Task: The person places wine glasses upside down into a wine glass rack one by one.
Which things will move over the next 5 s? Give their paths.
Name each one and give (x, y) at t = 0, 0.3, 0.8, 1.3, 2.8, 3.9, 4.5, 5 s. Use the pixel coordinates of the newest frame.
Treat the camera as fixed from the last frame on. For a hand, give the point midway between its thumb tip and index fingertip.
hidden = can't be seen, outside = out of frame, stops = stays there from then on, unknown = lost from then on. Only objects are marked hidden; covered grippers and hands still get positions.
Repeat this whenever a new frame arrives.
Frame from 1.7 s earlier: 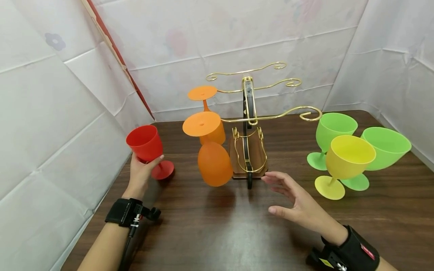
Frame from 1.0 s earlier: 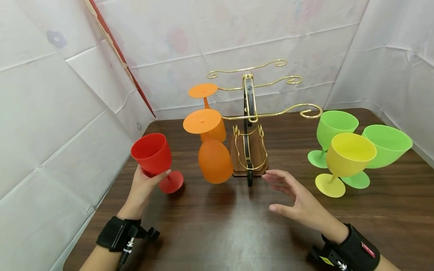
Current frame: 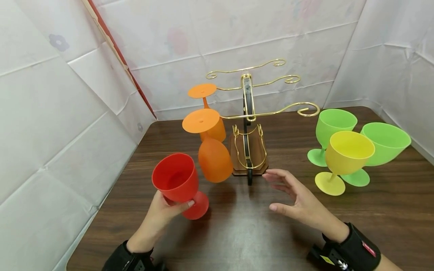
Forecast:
red plastic wine glass: (179, 183) (193, 188) (216, 189) (253, 183) (261, 190) (256, 194) (259, 188) (258, 181)
left hand: (183, 188) (197, 192) (219, 190) (252, 187) (243, 172) (244, 181) (245, 184) (247, 189)
right hand: (263, 189) (263, 190) (265, 188) (260, 186) (260, 187) (267, 193) (269, 178) (255, 187)

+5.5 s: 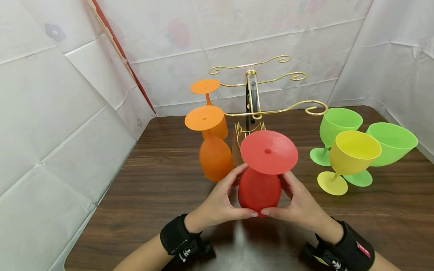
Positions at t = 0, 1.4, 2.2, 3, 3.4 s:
red plastic wine glass: (261, 181) (186, 179) (179, 157) (182, 126) (184, 120)
left hand: (250, 188) (178, 186) (171, 162) (174, 130) (179, 125)

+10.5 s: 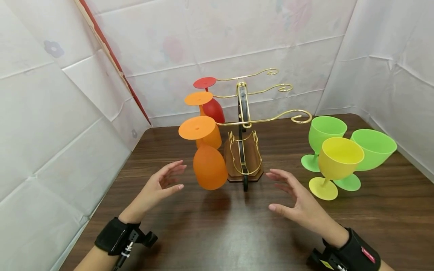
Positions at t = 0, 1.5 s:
left hand: (177, 174) (227, 204)
right hand: (265, 188) (287, 182)

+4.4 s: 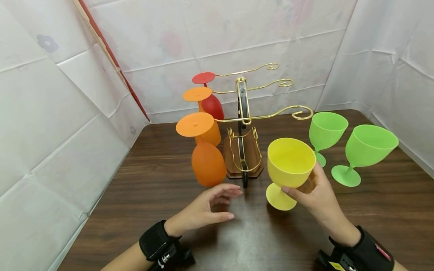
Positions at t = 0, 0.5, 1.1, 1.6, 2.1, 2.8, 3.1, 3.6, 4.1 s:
yellow plastic wine glass: (289, 169) (272, 173) (255, 184) (263, 205) (270, 214) (268, 200) (263, 191) (255, 178) (257, 173)
left hand: (231, 202) (234, 195) (243, 183) (246, 202) (258, 215) (243, 206) (246, 194) (243, 188) (242, 183)
right hand: (284, 170) (267, 175) (252, 183) (272, 174) (266, 191) (268, 190) (265, 191) (261, 186) (257, 184)

